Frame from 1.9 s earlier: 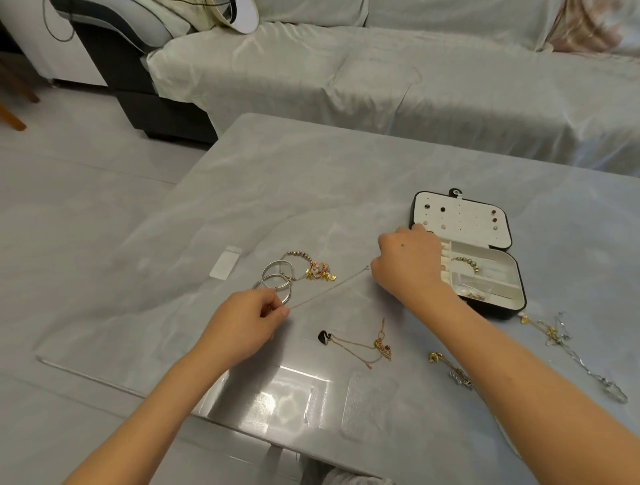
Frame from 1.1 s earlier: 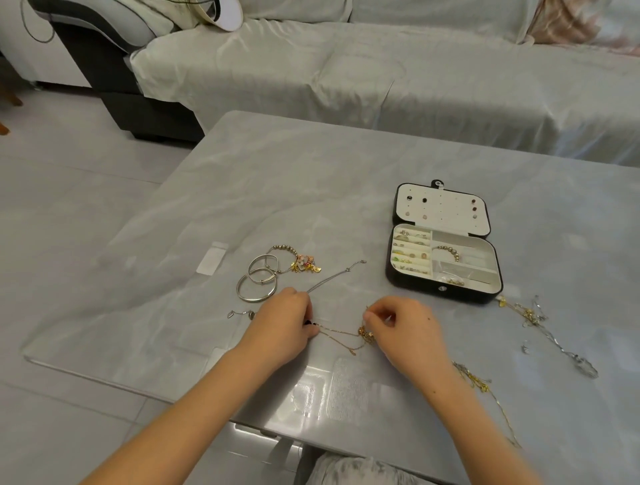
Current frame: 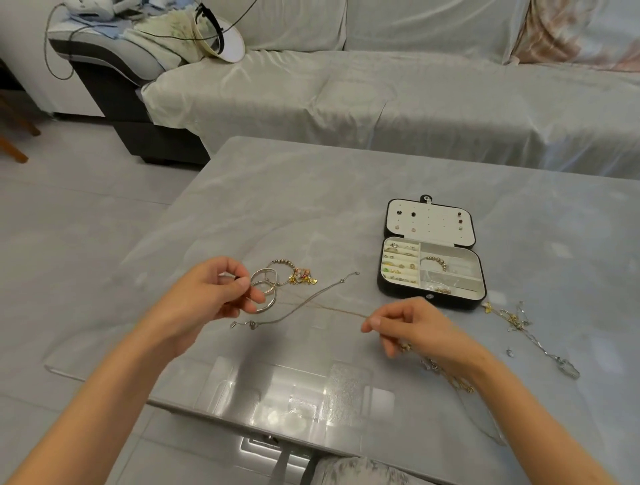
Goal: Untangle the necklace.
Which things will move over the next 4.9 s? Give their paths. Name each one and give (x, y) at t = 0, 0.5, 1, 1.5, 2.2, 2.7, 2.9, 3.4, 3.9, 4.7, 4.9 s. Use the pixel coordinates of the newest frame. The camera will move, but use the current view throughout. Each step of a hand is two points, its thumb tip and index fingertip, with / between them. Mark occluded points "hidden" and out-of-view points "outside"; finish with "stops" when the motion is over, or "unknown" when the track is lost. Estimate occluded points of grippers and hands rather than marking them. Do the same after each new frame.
necklace with black heart pendant: (315, 306) (304, 324) (303, 326) (286, 327) stops
tangled gold and silver chains: (457, 383) (457, 383) (457, 383) (457, 383) (471, 375) (453, 368) (452, 370) (457, 370) (454, 365) (451, 367) (445, 361)
left hand: (249, 280)/(249, 283) (239, 335)/(237, 338) (242, 324)/(229, 317) (409, 327)/(410, 325) (406, 343)/(426, 341) (397, 378)/(416, 375) (400, 370)/(404, 379) (412, 372)/(422, 371) (405, 363)/(416, 368) (418, 349)/(423, 351) (426, 361)/(424, 352)
right hand: (366, 321)/(360, 333) (376, 287)/(368, 285) (386, 276)/(376, 267) (459, 362)/(459, 363) (464, 386)/(470, 378) (460, 375)/(464, 380) (464, 379)/(467, 385) (462, 340)/(464, 346) (456, 352)/(460, 355) (458, 391)/(449, 397) (453, 381)/(436, 371)

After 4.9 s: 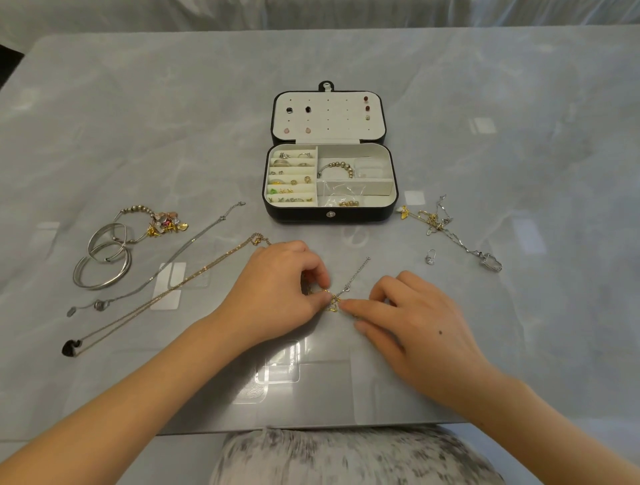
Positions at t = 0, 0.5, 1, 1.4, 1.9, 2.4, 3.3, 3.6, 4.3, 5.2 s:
tangled gold and silver chains: (337, 299) (340, 301) (344, 305) (347, 306) (353, 291) (349, 305) (364, 327) (356, 325) (363, 310) (349, 301)
left hand: (334, 294)/(330, 285) (332, 296)/(333, 289) (345, 313)/(329, 312) (337, 280)/(332, 289) (344, 255)/(341, 262) (329, 284)/(316, 286) (345, 320)/(322, 322) (358, 325)/(341, 323) (360, 310)/(355, 308) (349, 285)/(357, 291)
right hand: (359, 314)/(344, 304) (375, 330)/(369, 329) (354, 309)/(365, 312) (354, 300)/(359, 308) (368, 295)/(366, 298) (369, 311)/(367, 315) (396, 311)/(404, 316) (364, 319)/(367, 320) (367, 291)/(369, 300) (355, 293)/(346, 296)

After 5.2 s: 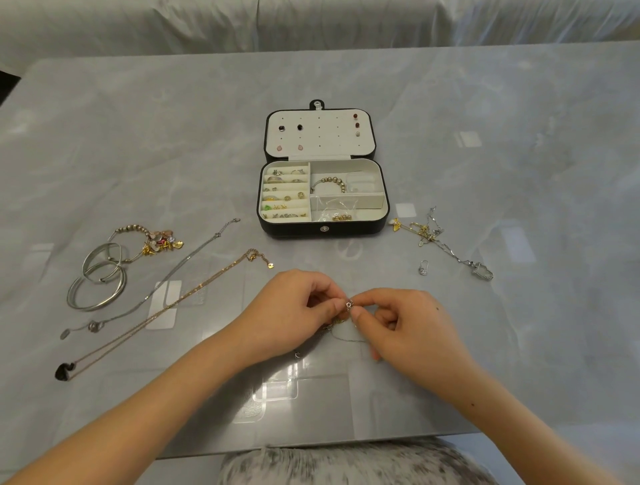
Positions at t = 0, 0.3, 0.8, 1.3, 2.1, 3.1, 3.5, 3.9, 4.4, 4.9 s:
left hand: (345, 298)/(352, 304) (349, 304)/(352, 308) (347, 298)/(351, 304) (344, 290)/(346, 299) (345, 314)/(345, 315) (353, 323)/(351, 324) (357, 319)/(352, 315) (351, 314)/(350, 314) (349, 309)/(346, 313) (346, 297)/(344, 306)
right hand: (350, 306)/(342, 310) (350, 305)/(348, 311) (348, 308)/(348, 311) (342, 307)/(338, 319) (347, 313)/(344, 321) (351, 314)/(350, 324) (350, 309)/(352, 324) (348, 309)/(351, 323) (353, 310)/(355, 327) (353, 301)/(351, 322)

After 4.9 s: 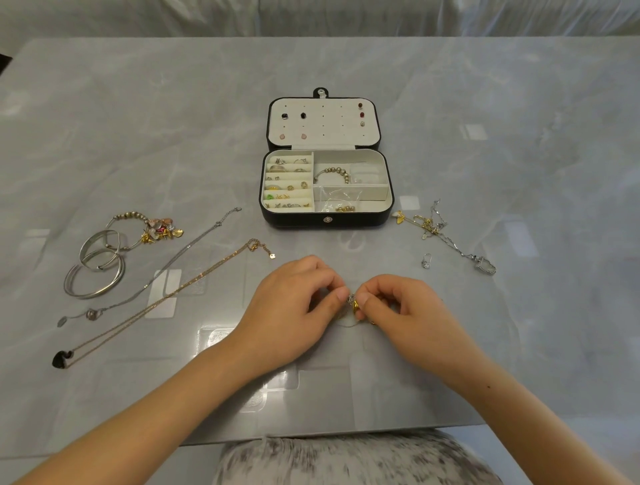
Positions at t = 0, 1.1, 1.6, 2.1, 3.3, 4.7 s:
tangled gold and silver chains: (353, 306) (344, 309) (337, 309) (345, 306) (357, 302) (350, 288)
left hand: (349, 289)/(346, 298) (343, 291)/(347, 294) (343, 281)/(347, 289) (345, 284)/(350, 288) (346, 281)/(346, 289) (338, 264)/(339, 274)
right hand: (356, 293)/(354, 314) (355, 293)/(342, 285) (341, 298)/(344, 304) (354, 299)/(349, 305) (378, 295)/(368, 299) (377, 272)/(379, 276)

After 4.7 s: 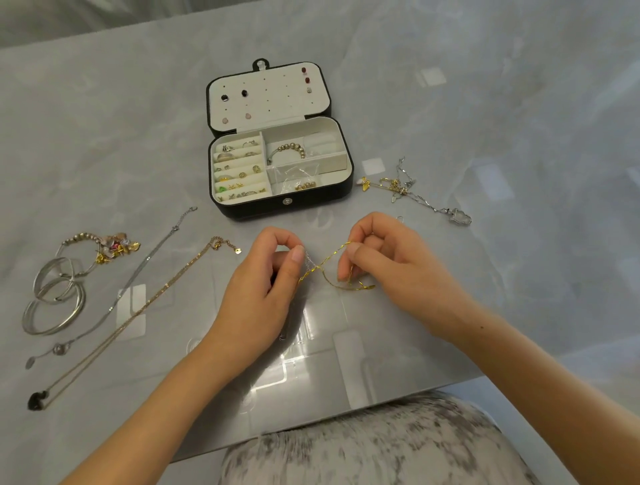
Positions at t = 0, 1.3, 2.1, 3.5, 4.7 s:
tangled gold and silver chains: (320, 269) (293, 273) (309, 275) (298, 284) (307, 290)
left hand: (303, 247)/(305, 257) (270, 248)/(274, 261) (283, 247)/(286, 259) (295, 280)/(301, 289) (296, 285)/(302, 290)
right hand: (346, 247)/(347, 251) (351, 233)/(352, 250) (339, 239)/(335, 229) (304, 272)/(304, 272) (330, 307)/(331, 307)

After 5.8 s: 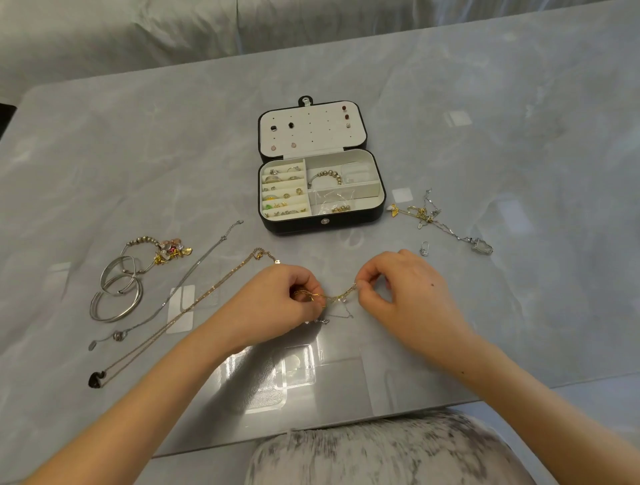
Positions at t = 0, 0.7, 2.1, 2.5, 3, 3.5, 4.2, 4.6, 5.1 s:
tangled gold and silver chains: (335, 299) (340, 291) (348, 284) (349, 285) (336, 287) (347, 285) (348, 290) (350, 287) (351, 272)
left hand: (324, 301)/(326, 305) (317, 300)/(320, 305) (338, 281)/(324, 297) (342, 284)/(330, 291) (327, 259)/(340, 281) (328, 250)/(337, 277) (356, 246)/(351, 273) (355, 241)/(348, 266) (340, 271)/(343, 259)
right hand: (357, 279)/(357, 285) (394, 256)/(394, 260) (391, 256)/(398, 261) (373, 265)/(376, 272) (352, 283)/(347, 289) (373, 279)/(368, 288) (375, 271)/(371, 254) (363, 251)/(368, 250) (384, 241)/(391, 238)

